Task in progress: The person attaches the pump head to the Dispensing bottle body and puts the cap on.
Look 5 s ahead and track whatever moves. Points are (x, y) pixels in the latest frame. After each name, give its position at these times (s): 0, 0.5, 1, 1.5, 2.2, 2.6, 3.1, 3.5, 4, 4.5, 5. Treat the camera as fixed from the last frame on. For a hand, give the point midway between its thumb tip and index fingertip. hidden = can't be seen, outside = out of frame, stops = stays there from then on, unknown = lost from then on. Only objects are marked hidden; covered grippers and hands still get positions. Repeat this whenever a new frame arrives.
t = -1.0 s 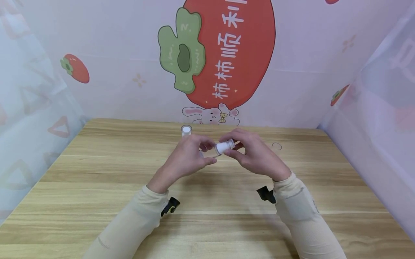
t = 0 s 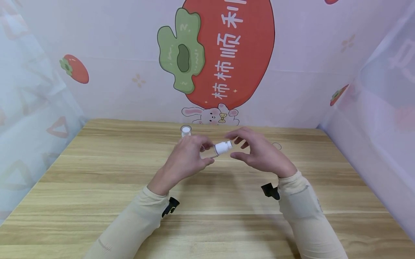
clear plastic cap: (276, 147) (276, 147) (276, 147) (276, 147) (276, 147) (273, 149) (272, 149) (272, 148) (273, 143) (270, 137) (267, 133)
right hand: (226, 148) (238, 141) (256, 136) (266, 138) (268, 143) (266, 145) (267, 147) (267, 146) (267, 140) (264, 136) (259, 133)

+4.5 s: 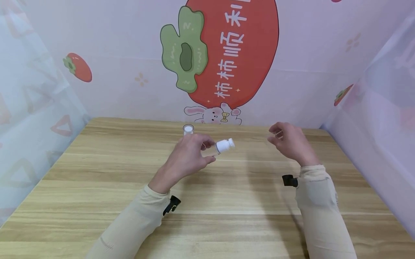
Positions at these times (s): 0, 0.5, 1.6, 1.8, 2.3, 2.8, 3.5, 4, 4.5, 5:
clear plastic cap: (274, 137) (271, 133) (252, 133) (249, 135) (243, 137) (237, 139) (232, 141) (229, 142) stops
right hand: (267, 136) (262, 132) (250, 134) (247, 135) (240, 139) (234, 141) (228, 143) stops

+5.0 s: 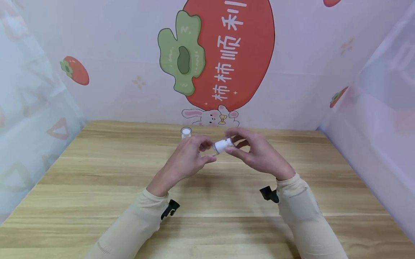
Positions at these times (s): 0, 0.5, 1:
clear bottle with white pump head: (212, 150) (194, 140) (175, 131)
clear plastic cap: (224, 145) (204, 131) (179, 120)
left hand: (213, 154) (192, 143) (175, 132)

